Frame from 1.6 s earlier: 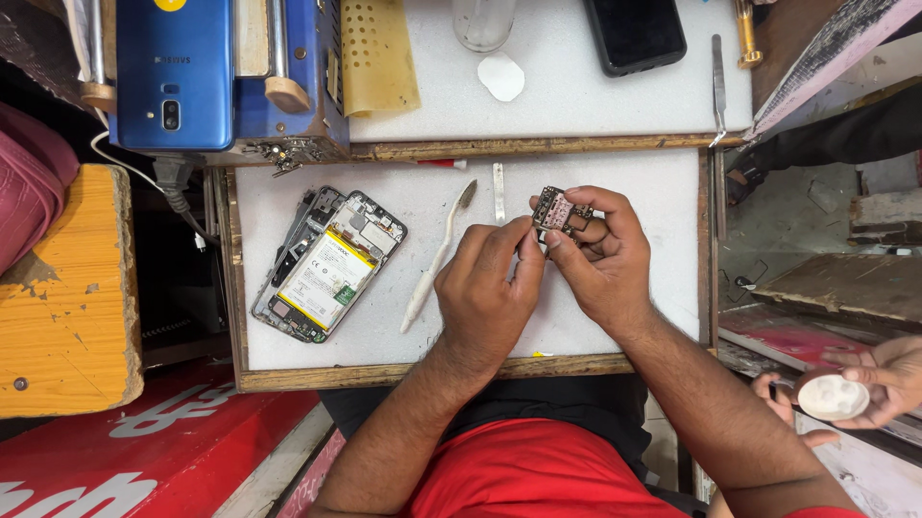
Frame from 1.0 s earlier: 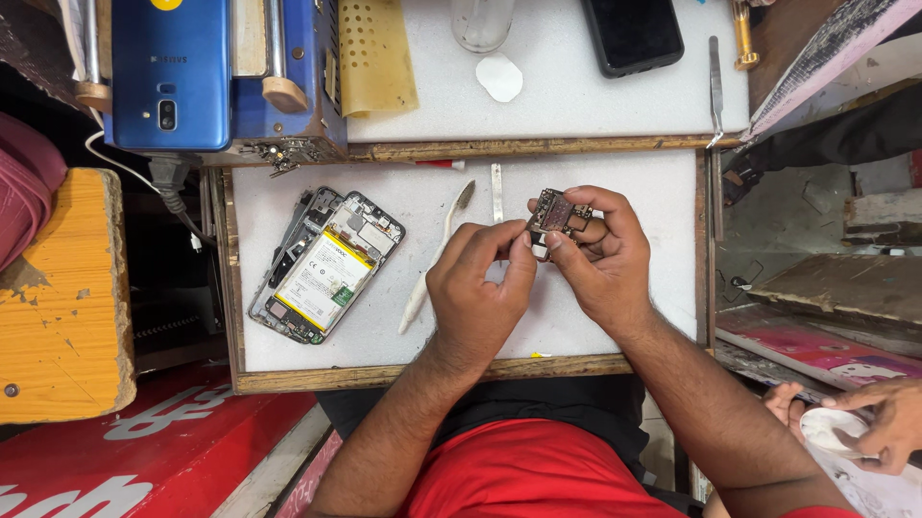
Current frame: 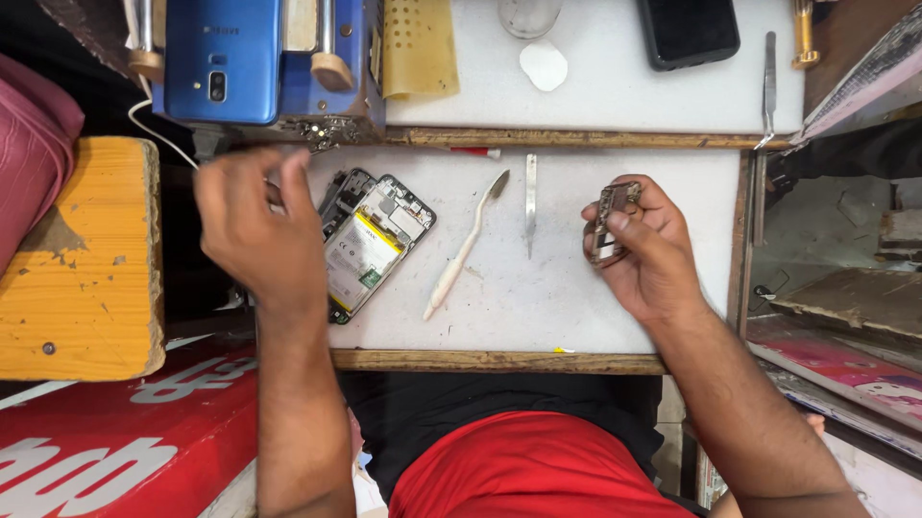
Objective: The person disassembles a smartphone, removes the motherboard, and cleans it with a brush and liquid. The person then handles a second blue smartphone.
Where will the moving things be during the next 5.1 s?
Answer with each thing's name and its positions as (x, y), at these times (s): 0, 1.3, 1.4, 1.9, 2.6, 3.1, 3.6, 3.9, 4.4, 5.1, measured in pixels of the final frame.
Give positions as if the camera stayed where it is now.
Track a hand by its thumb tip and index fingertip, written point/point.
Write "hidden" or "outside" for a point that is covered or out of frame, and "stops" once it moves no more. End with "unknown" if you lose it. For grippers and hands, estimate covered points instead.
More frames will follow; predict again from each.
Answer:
phone motherboard: (614, 223) (582, 250) (572, 253) (575, 252) (570, 248) (580, 245) (571, 241) (577, 245) (596, 220) (603, 224)
white toothbrush: (468, 245) (548, 261) (540, 262) (513, 279) (516, 266) (479, 281) (517, 267) (534, 264) (428, 232) (302, 194)
left hand: (303, 145)/(276, 151) (504, 278)/(555, 242) (508, 276)/(559, 243) (490, 280)/(546, 253) (479, 292)/(533, 258) (454, 300)/(501, 263) (495, 289)/(546, 248) (496, 287)/(542, 246) (444, 336)/(452, 279) (295, 217)/(295, 175)
right hand: (610, 217)/(614, 189) (578, 241)/(557, 210) (570, 242)/(552, 213) (573, 235)/(552, 202) (575, 228)/(545, 216) (589, 220)/(559, 201) (584, 225)/(556, 203) (599, 217)/(570, 190) (609, 205)/(599, 172) (619, 201)/(596, 178)

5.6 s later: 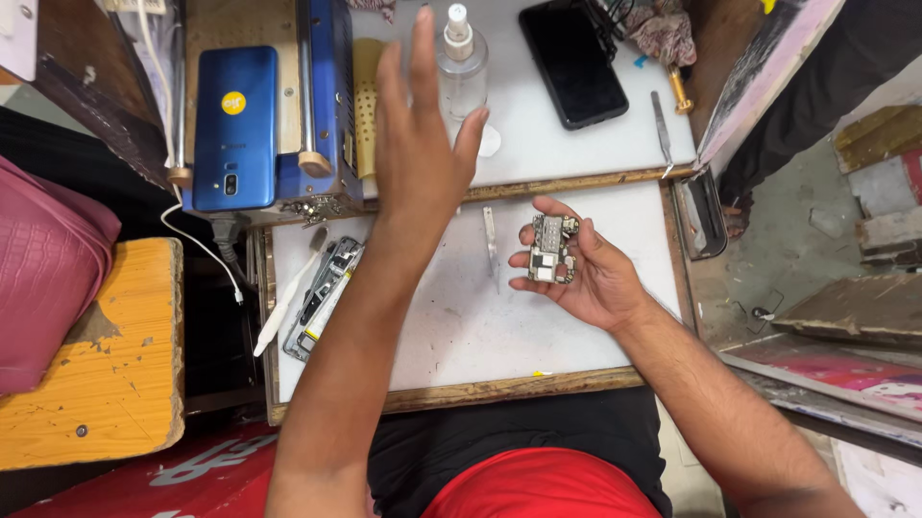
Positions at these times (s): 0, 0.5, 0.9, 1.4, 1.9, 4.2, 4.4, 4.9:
phone motherboard: (553, 249) (557, 255) (547, 262) (542, 267) (546, 264) (349, 301) stops
clear spray bottle: (461, 69) (452, 210) (502, 338) (521, 334) (469, 269) (379, 118) stops
blue Samsung smartphone: (236, 128) (236, 128) (236, 128) (236, 128) (236, 128) (230, 154) (211, 148) (504, 313)
left hand: (482, 115)/(423, 29) (448, 218)/(393, 132) (531, 347)/(508, 286) (547, 337)/(529, 293) (508, 281)/(449, 232) (285, 213)/(212, 172) (267, 198)/(198, 164) (471, 350)/(467, 305)
right hand: (588, 219)/(536, 202) (603, 225)/(550, 217) (592, 245)/(542, 221) (585, 248)/(533, 227) (585, 243)/(543, 224) (713, 323)/(736, 303) (639, 402)/(650, 379) (567, 388)/(562, 273)

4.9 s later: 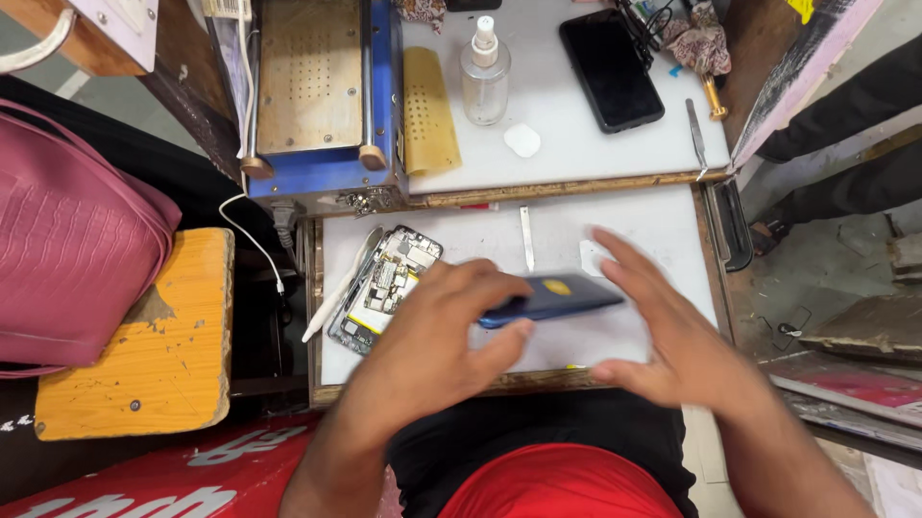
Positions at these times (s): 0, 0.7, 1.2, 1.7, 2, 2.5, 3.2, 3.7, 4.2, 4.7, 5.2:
blue Samsung smartphone: (547, 298) (538, 278) (538, 280) (538, 292) (539, 295) (541, 296) (548, 294) (558, 302) (568, 312) (572, 304) (587, 275)
left hand: (515, 329)/(513, 287) (537, 313)/(526, 269) (540, 319)/(529, 284) (540, 320)/(518, 303) (542, 326)/(519, 316) (547, 332)/(524, 306) (561, 343)/(546, 324) (540, 353)/(546, 331) (545, 372)/(550, 349) (548, 356)/(547, 319) (578, 310)/(574, 290)
right hand: (602, 376)/(604, 264) (584, 339)/(542, 249) (580, 341)/(546, 253) (579, 348)/(548, 257) (581, 352)/(551, 259) (590, 356)/(555, 260) (600, 363)/(565, 254) (611, 372)/(565, 265) (620, 385)/(575, 265) (633, 336)/(565, 304) (625, 257)/(617, 236)

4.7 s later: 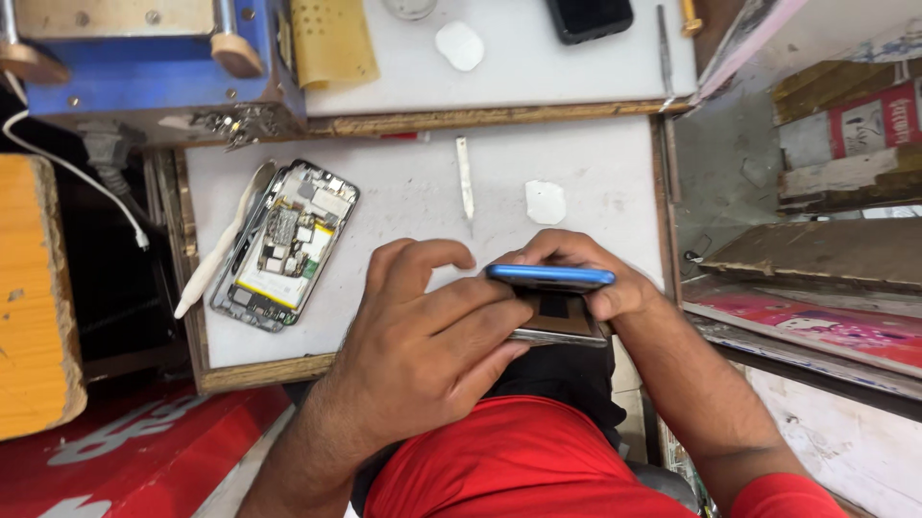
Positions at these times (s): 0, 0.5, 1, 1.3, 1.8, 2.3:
blue Samsung smartphone: (552, 288) (571, 245) (559, 265) (559, 266) (557, 263) (555, 248)
flat pointed metal tool: (465, 183) (465, 183) (465, 183) (465, 183) (463, 163) (433, 217)
left hand: (523, 355)/(525, 314) (553, 289)/(552, 267) (518, 327)/(513, 302) (415, 267)/(409, 244) (471, 220)/(474, 207) (424, 257)/(428, 223)
right hand: (606, 308)/(524, 266) (605, 218)/(593, 190) (609, 274)/(590, 254) (609, 278)/(587, 253) (612, 274)/(585, 255) (613, 256)/(579, 240)

